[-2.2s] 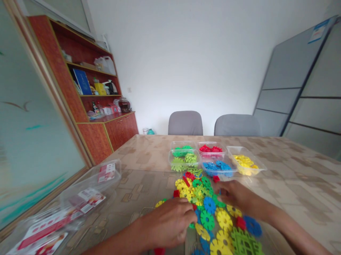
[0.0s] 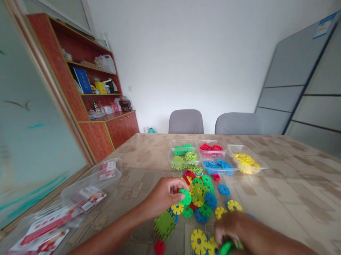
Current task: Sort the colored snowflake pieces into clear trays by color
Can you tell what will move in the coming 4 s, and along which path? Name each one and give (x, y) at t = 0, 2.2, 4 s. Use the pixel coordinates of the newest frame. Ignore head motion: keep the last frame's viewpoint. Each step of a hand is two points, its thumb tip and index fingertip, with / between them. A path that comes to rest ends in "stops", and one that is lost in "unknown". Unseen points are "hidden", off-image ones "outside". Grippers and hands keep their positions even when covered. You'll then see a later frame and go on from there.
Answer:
left hand: (182, 198)/(188, 195) (163, 222)/(177, 192) (187, 217)/(190, 198)

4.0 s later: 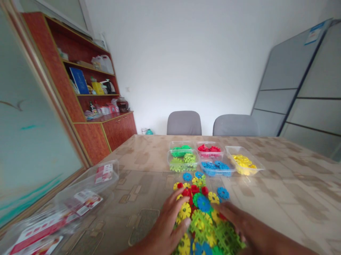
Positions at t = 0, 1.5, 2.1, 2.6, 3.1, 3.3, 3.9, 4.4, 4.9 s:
yellow snowflake piece: (184, 210) (181, 203) (186, 219) (187, 218) (188, 219) (188, 218) (188, 217) (192, 213) (200, 199)
bunch of yellow snowflake pieces: (214, 198) (214, 196) (207, 215) (222, 217) (221, 225) (217, 216) (215, 215) (202, 207) (207, 196)
light green lattice square piece: (229, 237) (218, 244) stops
left hand: (186, 220)/(189, 200) (178, 204)/(183, 200) (182, 219)/(188, 217) (183, 219)/(187, 218) (183, 219)/(188, 218) (182, 220)/(188, 218) (183, 218)/(188, 217) (193, 220)/(189, 210) (189, 210)/(187, 202)
right hand: (234, 248)/(210, 207) (217, 199)/(228, 211) (210, 212)/(214, 213) (223, 214)/(222, 213) (223, 219)/(219, 216) (218, 209)/(215, 208) (217, 219)/(217, 215) (200, 209)/(205, 208) (207, 199)/(209, 195)

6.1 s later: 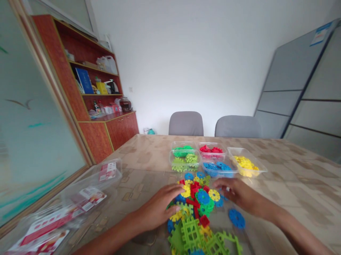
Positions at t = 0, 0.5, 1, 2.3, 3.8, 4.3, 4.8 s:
light green lattice square pieces: (191, 232) (189, 236) (185, 214) (180, 233) (188, 235) (184, 179) (183, 151)
light green lattice square piece: (216, 246) (216, 244) (216, 233) (225, 242) hidden hidden hidden
left hand: (177, 209)/(186, 192) outside/(199, 230) (184, 212)/(189, 214) outside/(189, 225) outside/(192, 223) unknown
right hand: (221, 192)/(213, 190) outside/(205, 236) (218, 220)/(211, 229) outside/(205, 223) (214, 216)/(199, 199) (222, 205)/(209, 194) (227, 203)/(214, 198)

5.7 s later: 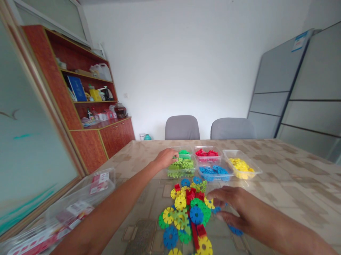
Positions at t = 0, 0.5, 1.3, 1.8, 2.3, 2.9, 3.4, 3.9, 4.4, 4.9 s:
left hand: (178, 160)/(178, 157) (179, 158)/(178, 155) (177, 158)/(172, 164) (180, 161)/(180, 158) (181, 161)/(181, 158) (181, 156)/(181, 153) (176, 156)/(178, 156) (173, 161)/(175, 163) (177, 161)/(176, 159) (175, 157)/(173, 154)
right hand: (222, 215)/(207, 208) (221, 217)/(206, 207) (219, 219)/(207, 212) (219, 219)/(208, 215) (220, 220)/(208, 218) (220, 221)/(210, 219) (220, 218)/(210, 217) (217, 206)/(213, 215) (222, 209)/(217, 215) (223, 209)/(216, 214)

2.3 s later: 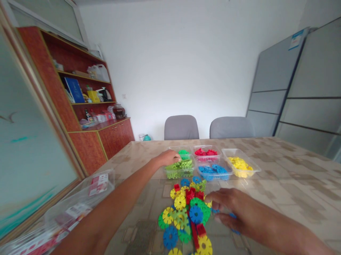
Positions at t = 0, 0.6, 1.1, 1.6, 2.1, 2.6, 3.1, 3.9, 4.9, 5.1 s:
left hand: (180, 161)/(180, 159) (180, 156)/(180, 153) (175, 156)/(177, 157) (172, 161)/(174, 164) (177, 161)/(175, 159) (174, 157)/(172, 155) (173, 161)/(172, 158) (179, 156)/(177, 154) (167, 170)/(174, 172) (170, 199)/(176, 196)
right hand: (219, 219)/(207, 217) (218, 220)/(209, 219) (219, 217)/(209, 217) (215, 205)/(212, 214) (220, 208)/(215, 214) (222, 209)/(215, 214) (221, 208)/(215, 214) (222, 208)/(216, 214) (215, 206)/(216, 218) (207, 220)/(191, 215)

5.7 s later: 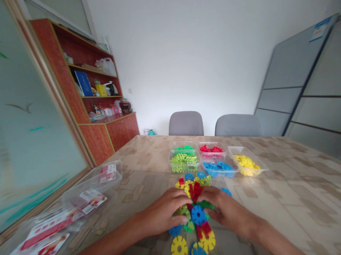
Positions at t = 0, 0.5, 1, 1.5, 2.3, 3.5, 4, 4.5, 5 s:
bunch of blue snowflake pieces: (239, 219) (239, 219) (239, 219) (238, 218) (229, 190) (219, 252) outside outside outside
blue snowflake piece: hidden hidden hidden outside outside outside outside (186, 250) outside
red curved strip piece: (199, 231) (197, 231) (195, 231) (193, 230) (191, 225) stops
left hand: (189, 224)/(196, 205) (183, 208)/(187, 208) (178, 232)/(177, 242) outside outside/(210, 254) outside/(178, 251) outside/(187, 247) outside/(186, 245) (179, 246)/(183, 232)
right hand: (207, 210)/(196, 206) (201, 224)/(197, 218) (196, 241)/(191, 227) (233, 211)/(235, 218) (230, 193)/(228, 193) (219, 247)/(202, 245) outside outside (211, 254)/(195, 254)

